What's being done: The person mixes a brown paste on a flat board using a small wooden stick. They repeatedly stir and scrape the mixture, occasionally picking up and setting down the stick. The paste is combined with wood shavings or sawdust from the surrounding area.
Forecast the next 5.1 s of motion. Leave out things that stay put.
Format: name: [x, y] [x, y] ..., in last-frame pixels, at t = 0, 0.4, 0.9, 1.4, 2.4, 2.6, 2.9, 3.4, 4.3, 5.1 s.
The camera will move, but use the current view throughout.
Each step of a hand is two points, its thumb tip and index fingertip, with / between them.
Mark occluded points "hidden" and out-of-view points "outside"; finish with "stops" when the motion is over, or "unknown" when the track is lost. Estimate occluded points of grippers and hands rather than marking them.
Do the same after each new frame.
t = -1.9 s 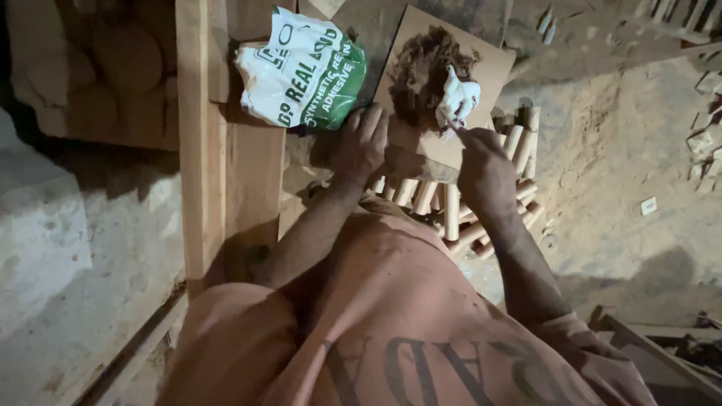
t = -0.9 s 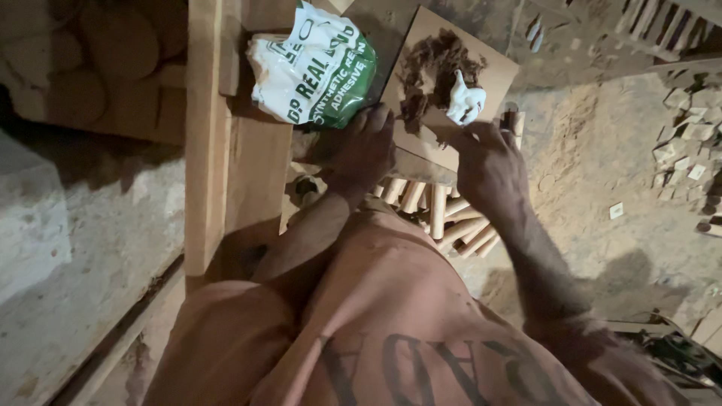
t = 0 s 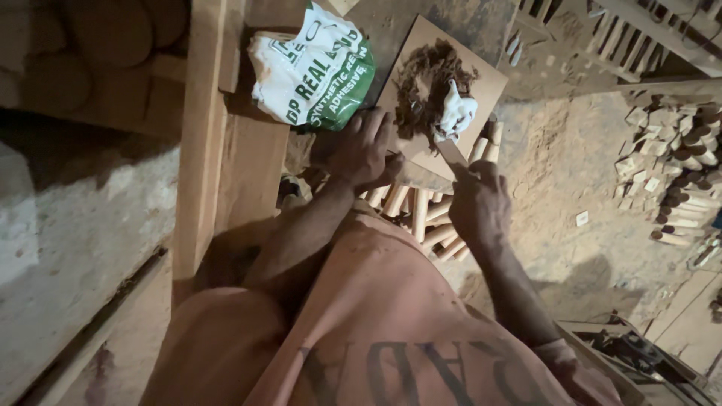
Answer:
small flat wooden stick: [452, 156] [460, 158] [447, 144] [466, 143] [459, 122] [455, 151] [450, 114] [479, 120] [454, 134] [467, 161]
left hand: [403, 154]/[390, 113] [399, 154]/[389, 111] [401, 156]/[388, 111] [398, 155]/[387, 115] [386, 135]/[391, 111] [384, 138]/[390, 113] [392, 134]/[394, 106] [397, 162]/[391, 119] [403, 139]/[393, 105] [402, 156]/[392, 114]
right hand: [461, 184]/[453, 166] [470, 184]/[461, 163] [445, 178]/[438, 157] [460, 175]/[461, 153] [458, 153]/[454, 132] [460, 175]/[456, 157] [455, 153]/[447, 130] [485, 154]/[490, 138] [452, 167]/[447, 157] [476, 176]/[474, 162]

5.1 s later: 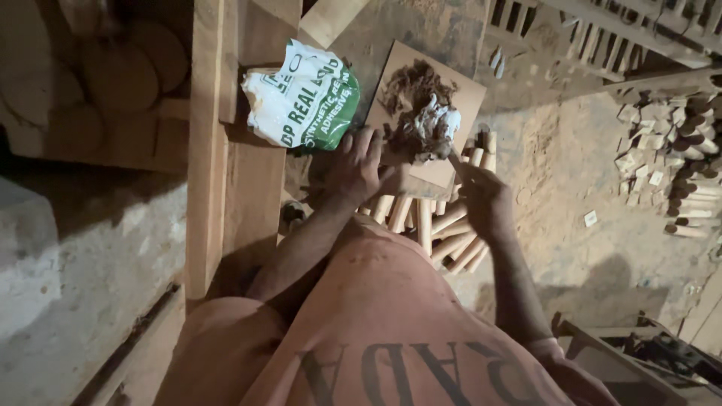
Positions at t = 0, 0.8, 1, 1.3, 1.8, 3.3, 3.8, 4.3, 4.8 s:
small flat wooden stick: [456, 164] [448, 110] [471, 111] [433, 142] [457, 129] [474, 102] [461, 66] [441, 53] [424, 63]
left hand: [394, 166]/[379, 128] [388, 165]/[377, 129] [394, 165]/[376, 116] [381, 153]/[379, 131] [390, 160]/[375, 132] [392, 165]/[377, 129] [392, 166]/[377, 131] stops
right hand: [466, 177]/[463, 164] [473, 109]/[466, 106] [492, 115]/[481, 120] [436, 181]/[434, 155] [465, 161]/[466, 145] [494, 106]/[492, 99] [486, 51]/[480, 53] [455, 40]/[445, 34] [421, 55]/[420, 55]

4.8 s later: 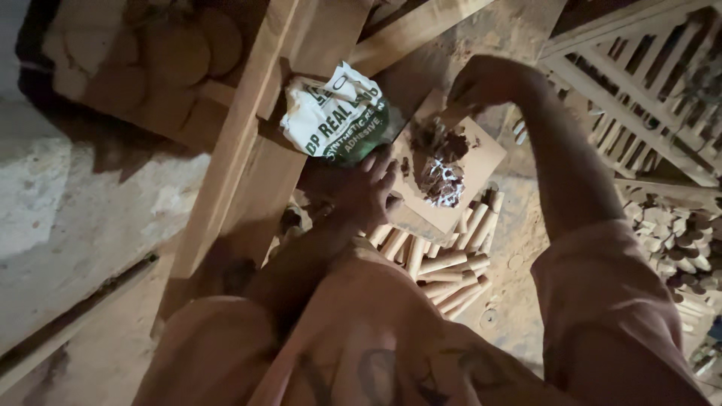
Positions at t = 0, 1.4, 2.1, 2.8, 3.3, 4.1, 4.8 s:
small flat wooden stick: [453, 114] [477, 156] [476, 175] [474, 187] [451, 166] [435, 240] [458, 182]
left hand: [399, 203]/[393, 163] [402, 199]/[398, 156] [400, 199]/[398, 162] [397, 202]/[399, 158] [401, 204]/[399, 146] [399, 196]/[396, 160] [394, 190]/[394, 175]
right hand: [452, 107]/[452, 106] [485, 163]/[488, 159] [480, 201]/[485, 183] [483, 201]/[481, 187] [461, 182]/[459, 175] [444, 256]/[437, 247] [457, 194]/[457, 185]

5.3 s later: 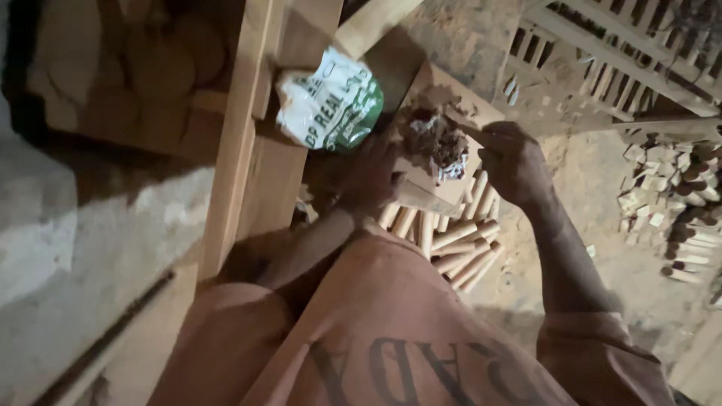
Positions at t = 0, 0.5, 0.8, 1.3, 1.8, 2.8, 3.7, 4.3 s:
small flat wooden stick: [467, 130] [441, 118] [453, 129] [467, 108] [432, 124] [483, 160] [467, 140] [473, 155]
right hand: [483, 151]/[471, 134] [468, 140]/[456, 122] [477, 137]/[458, 130] [484, 112]/[476, 104] [449, 125]/[420, 129] [499, 180]/[499, 175] [481, 153]/[478, 148] [475, 172]/[475, 155]

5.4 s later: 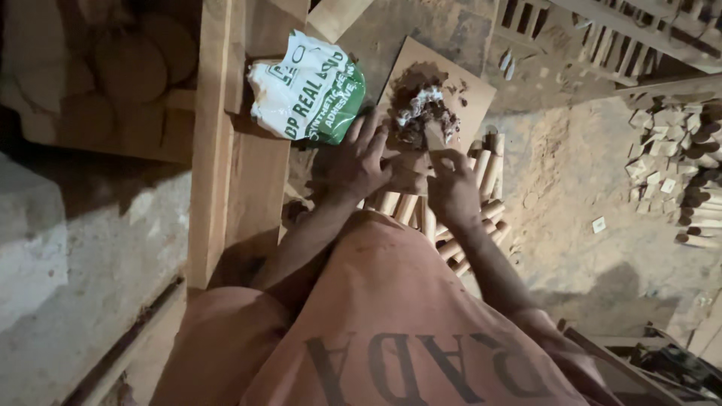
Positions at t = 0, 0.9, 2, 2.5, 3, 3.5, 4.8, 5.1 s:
small flat wooden stick: [434, 136] [443, 118] [443, 108] [472, 172] [448, 125] [430, 131] [451, 175] [445, 184]
left hand: [388, 164]/[382, 132] [381, 151]/[380, 129] [377, 153]/[378, 139] [397, 170]/[381, 131] [393, 171]/[381, 136] [380, 149]/[382, 132] [382, 161]/[380, 133] [379, 160]/[378, 133]
right hand: [437, 177]/[435, 156] [449, 153]/[442, 131] [460, 141]/[447, 134] [487, 193]/[482, 185] [467, 136]/[458, 129] [449, 157]/[442, 152] [457, 204]/[461, 185] [456, 211]/[455, 198]

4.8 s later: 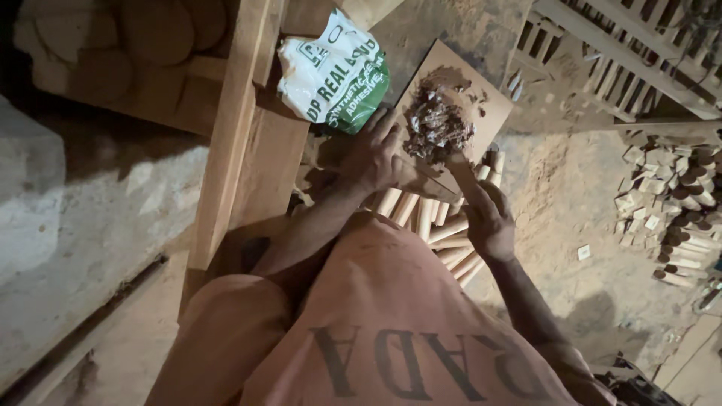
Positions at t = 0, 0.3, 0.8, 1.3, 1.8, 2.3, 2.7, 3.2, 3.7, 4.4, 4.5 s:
small flat wooden stick: [463, 174] [456, 182] [441, 165] [478, 139] [463, 124] [510, 124] [462, 133] [470, 161] [438, 120] [443, 107] [446, 99]
right hand: [466, 203]/[472, 184] [464, 210]/[465, 197] [439, 174]/[438, 162] [496, 147]/[483, 143] [460, 156]/[459, 141] [497, 154]/[497, 138] [471, 159]/[471, 150] [466, 177]/[467, 163] [464, 132]/[445, 128] [471, 106]/[459, 101] [477, 104]/[442, 108]

